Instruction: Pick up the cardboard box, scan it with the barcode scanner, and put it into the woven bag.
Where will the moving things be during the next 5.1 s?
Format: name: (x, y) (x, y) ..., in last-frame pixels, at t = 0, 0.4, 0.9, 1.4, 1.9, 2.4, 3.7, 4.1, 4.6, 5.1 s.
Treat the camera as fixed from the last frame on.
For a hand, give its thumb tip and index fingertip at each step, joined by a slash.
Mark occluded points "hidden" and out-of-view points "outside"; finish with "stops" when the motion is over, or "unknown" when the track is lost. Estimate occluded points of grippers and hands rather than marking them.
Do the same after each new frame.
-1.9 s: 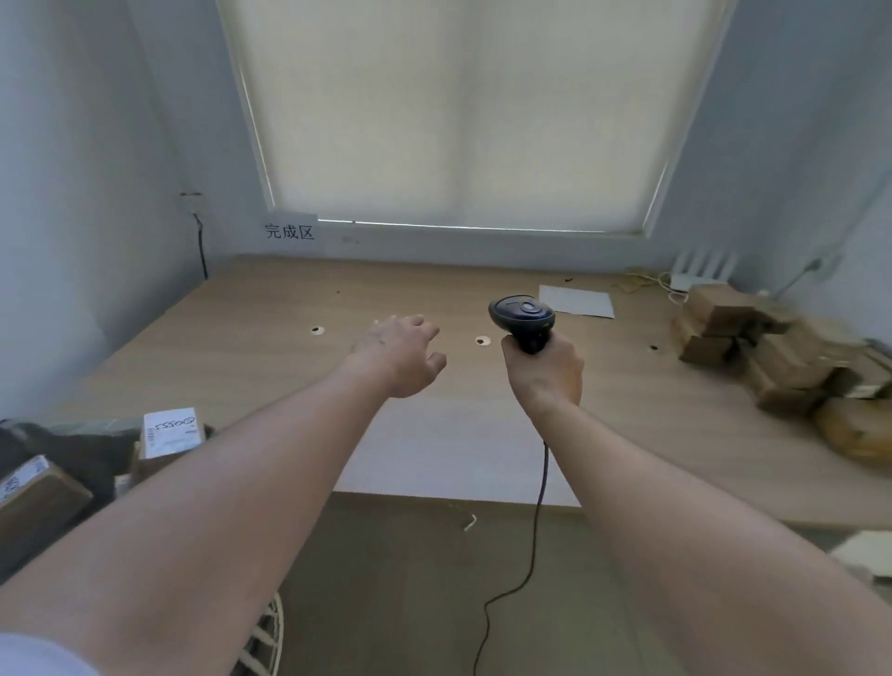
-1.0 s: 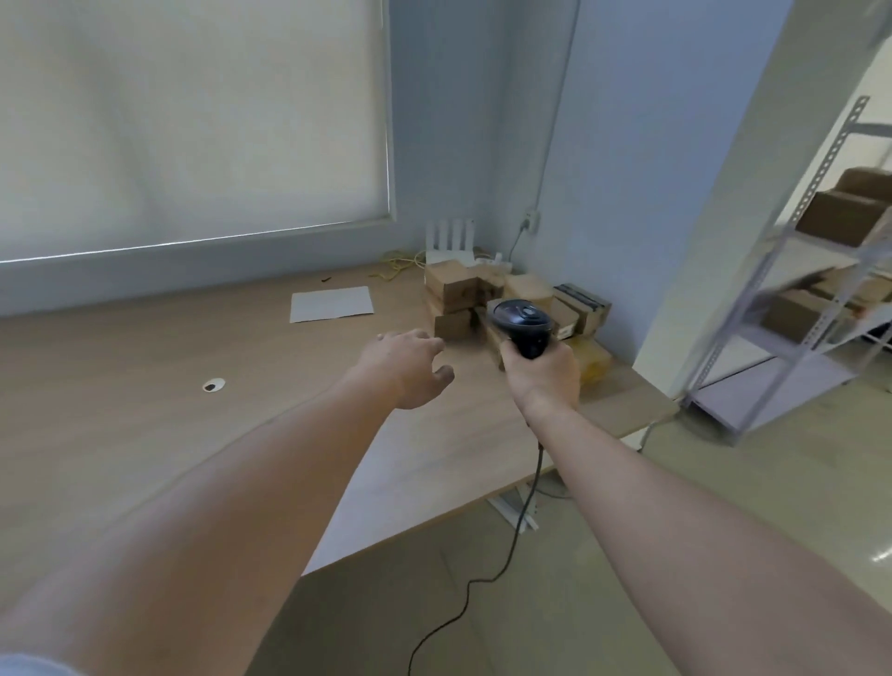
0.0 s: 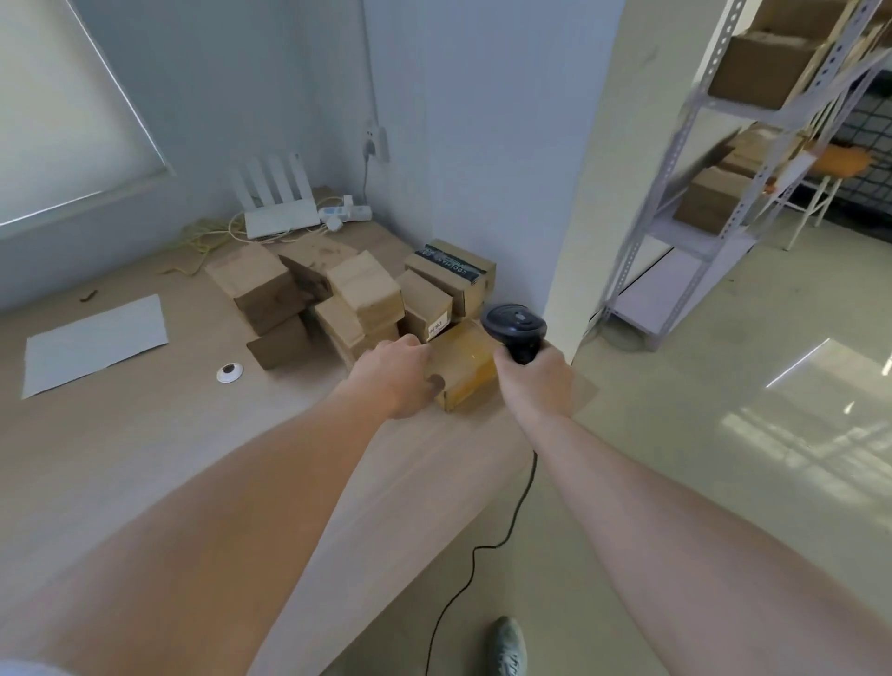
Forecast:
black barcode scanner: (516, 330) (512, 316) (508, 334) (523, 340) (514, 337) (436, 344) (31, 571) (38, 549) (20, 555) outside
cardboard box with yellow tape: (461, 362) (461, 362) (461, 362) (469, 371) (447, 390) (351, 425) outside outside outside outside
left hand: (440, 378)/(428, 357) (462, 359)/(450, 339) (467, 382)/(460, 342) (489, 392)/(475, 340) (475, 401)/(456, 352) (383, 430)/(354, 386) outside outside outside outside
right hand: (503, 346)/(507, 360) (502, 329)/(510, 340) (499, 343)/(507, 355) (514, 351)/(520, 360) (505, 350)/(511, 357) (427, 362)/(439, 365) (33, 599)/(51, 604) (38, 575)/(55, 578) (18, 580)/(34, 581) outside

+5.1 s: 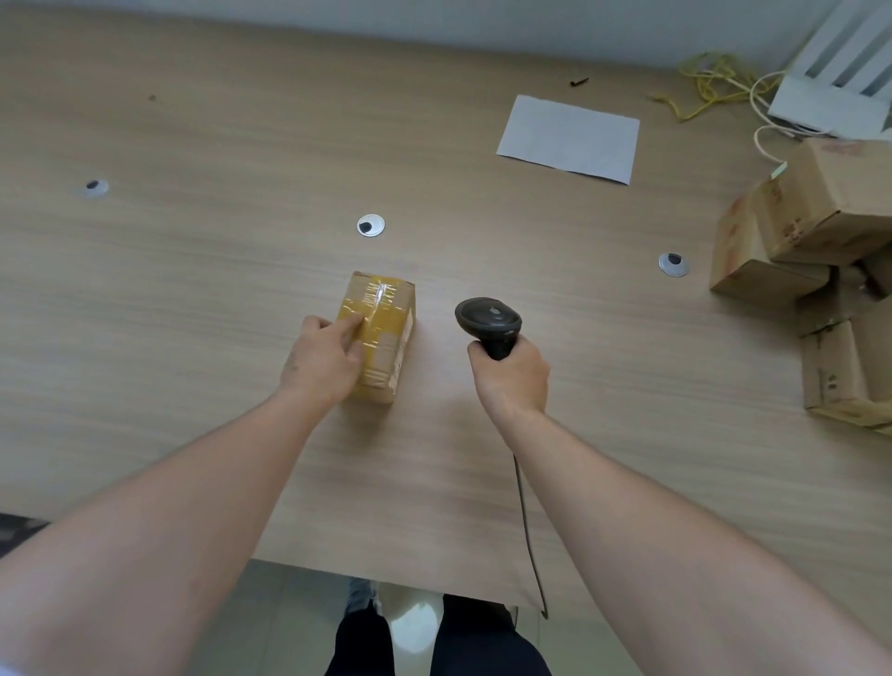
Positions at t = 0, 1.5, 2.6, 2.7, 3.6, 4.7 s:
black barcode scanner: (489, 325) (450, 333) (467, 325) (467, 324) (490, 327) (508, 344)
cardboard box with yellow tape: (375, 336) (377, 318) (375, 311) (378, 316) (399, 297) (394, 294)
left hand: (363, 342)/(354, 313) (370, 360)/(344, 298) (364, 339)/(331, 286) (367, 347)/(332, 299) (391, 312)/(351, 244) (387, 328)/(333, 251)
right hand: (480, 346)/(487, 358) (444, 362)/(453, 370) (462, 358)/(473, 371) (462, 355)/(471, 368) (481, 355)/(488, 367) (507, 374)/(521, 388)

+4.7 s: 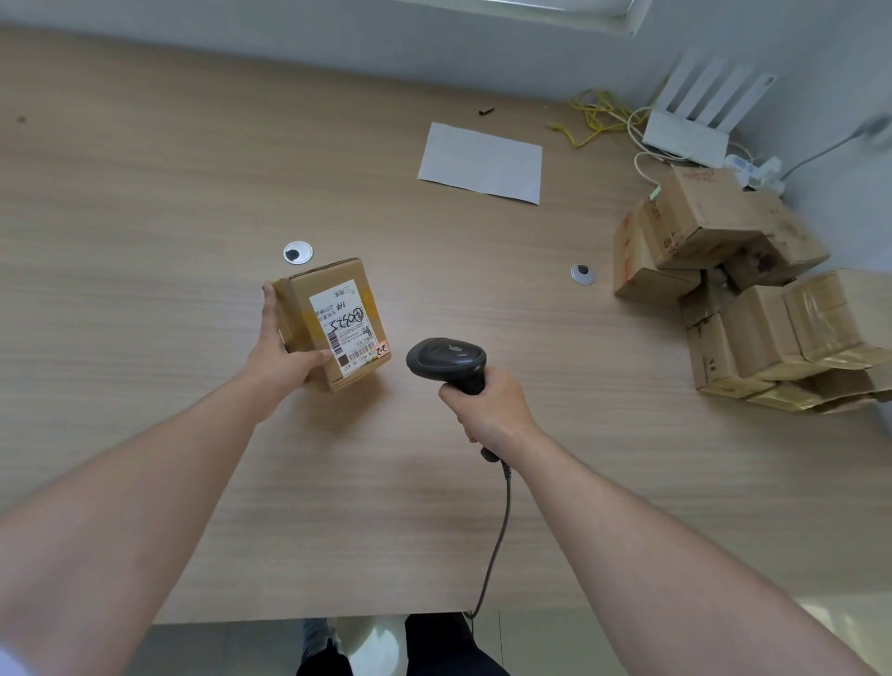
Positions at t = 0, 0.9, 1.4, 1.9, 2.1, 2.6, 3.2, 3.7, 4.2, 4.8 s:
black barcode scanner: (450, 364) (456, 349) (460, 345) (383, 355) (277, 394) outside hidden hidden hidden outside
cardboard box with yellow tape: (333, 323) (359, 382) (374, 380) (268, 419) (145, 480) outside hidden hidden hidden outside
left hand: (329, 358)/(264, 285) (341, 392)/(318, 345) (407, 399)/(365, 343) (316, 424)/(252, 364) (210, 470)/(113, 408) outside unknown
right hand: (451, 392)/(466, 403) (450, 375)/(462, 386) (458, 368)/(469, 378) (387, 388)/(399, 398) (289, 435)/(309, 444) outside unknown

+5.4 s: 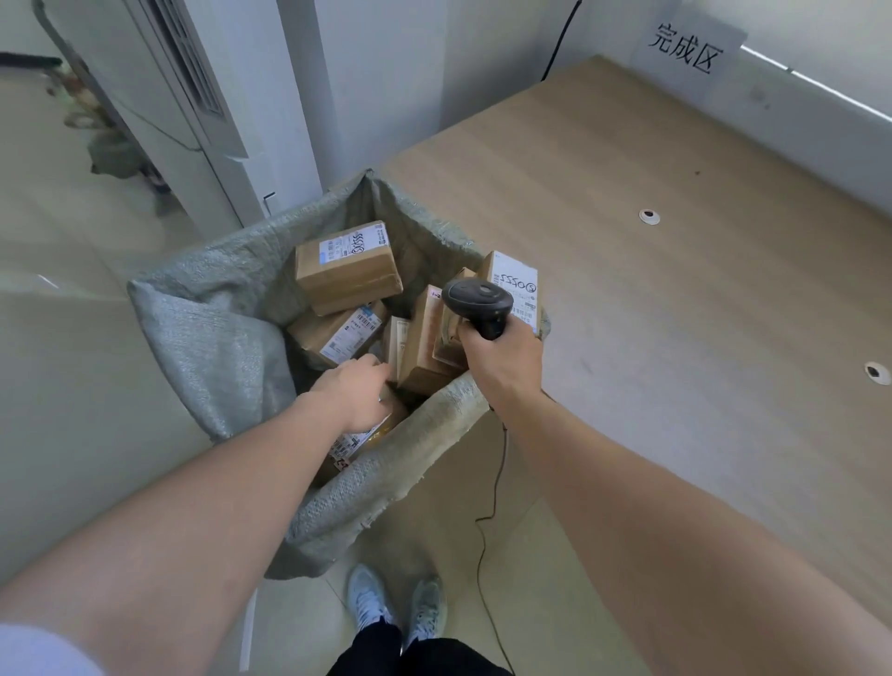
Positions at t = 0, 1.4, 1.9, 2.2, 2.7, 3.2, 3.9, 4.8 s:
black barcode scanner: (479, 305) outside hidden hidden hidden hidden hidden outside
left hand: (386, 400)/(386, 374) outside/(843, 572) unknown
right hand: (469, 319)/(471, 330) outside unknown

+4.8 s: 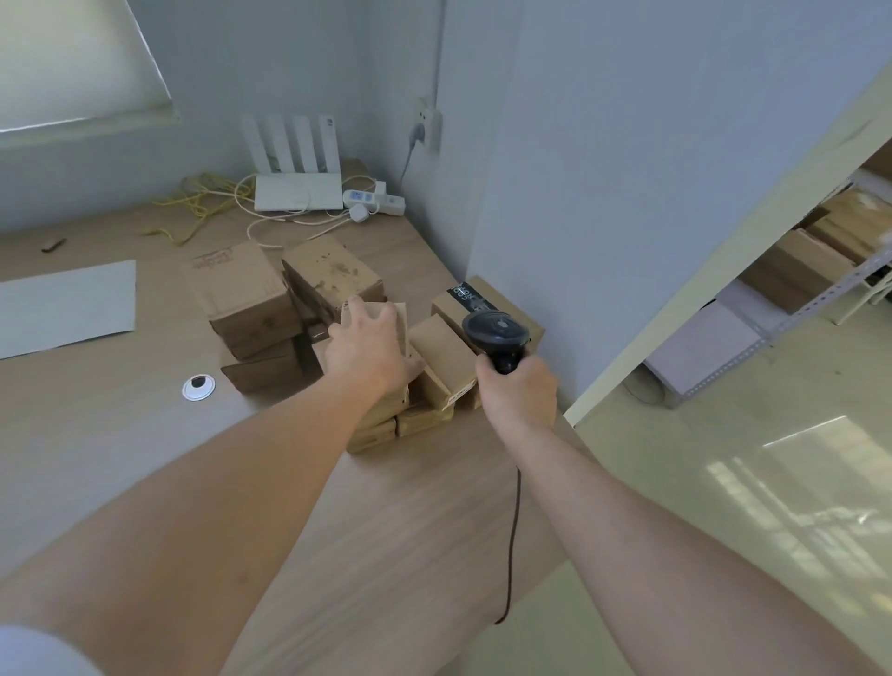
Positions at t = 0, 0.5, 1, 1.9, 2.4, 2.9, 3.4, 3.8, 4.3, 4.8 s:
black barcode scanner: (498, 339) (444, 406) (184, 630) outside outside outside outside outside outside outside
small cardboard box with clear tape: (376, 342) (298, 441) outside outside outside outside outside outside outside outside
left hand: (423, 362)/(389, 316) (356, 466)/(314, 417) outside outside outside outside outside outside outside outside
right hand: (481, 353)/(489, 369) (424, 430)/(438, 432) (167, 665)/(208, 658) outside outside outside outside outside outside outside

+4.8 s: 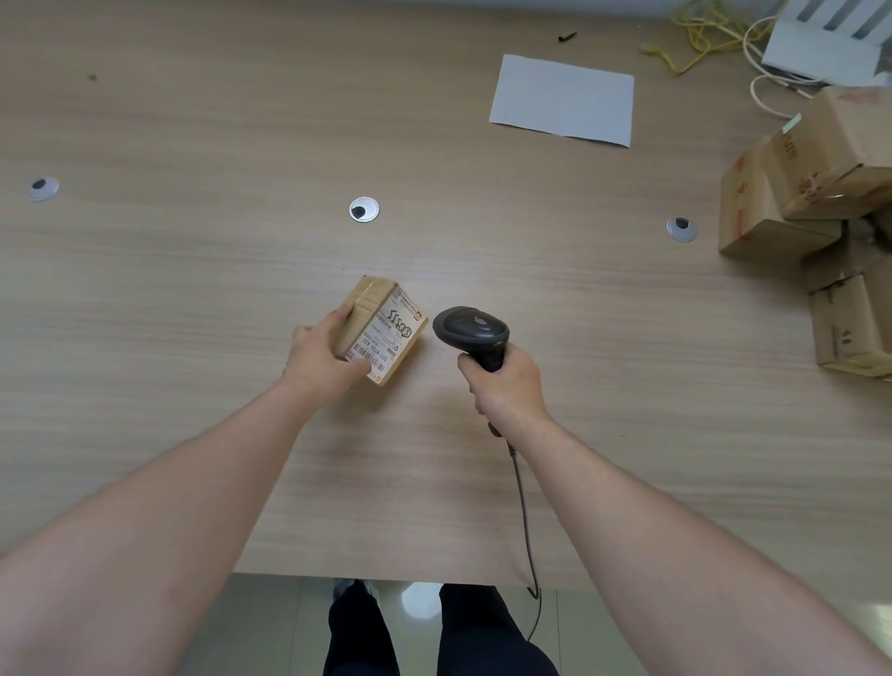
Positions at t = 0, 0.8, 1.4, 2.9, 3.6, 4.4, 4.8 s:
black barcode scanner: (474, 336) (462, 331) (470, 332) (483, 325) (341, 336) hidden outside
small cardboard box with clear tape: (381, 329) (388, 328) (381, 314) (402, 356) (250, 379) outside outside
left hand: (362, 363)/(348, 304) (373, 348)/(351, 320) (386, 356)/(340, 291) (421, 379)/(381, 317) (291, 401)/(220, 333) outside outside
right hand: (465, 360)/(476, 373) (449, 350)/(454, 367) (461, 358)/(466, 375) (475, 353)/(484, 366) (349, 376)/(364, 390) outside outside

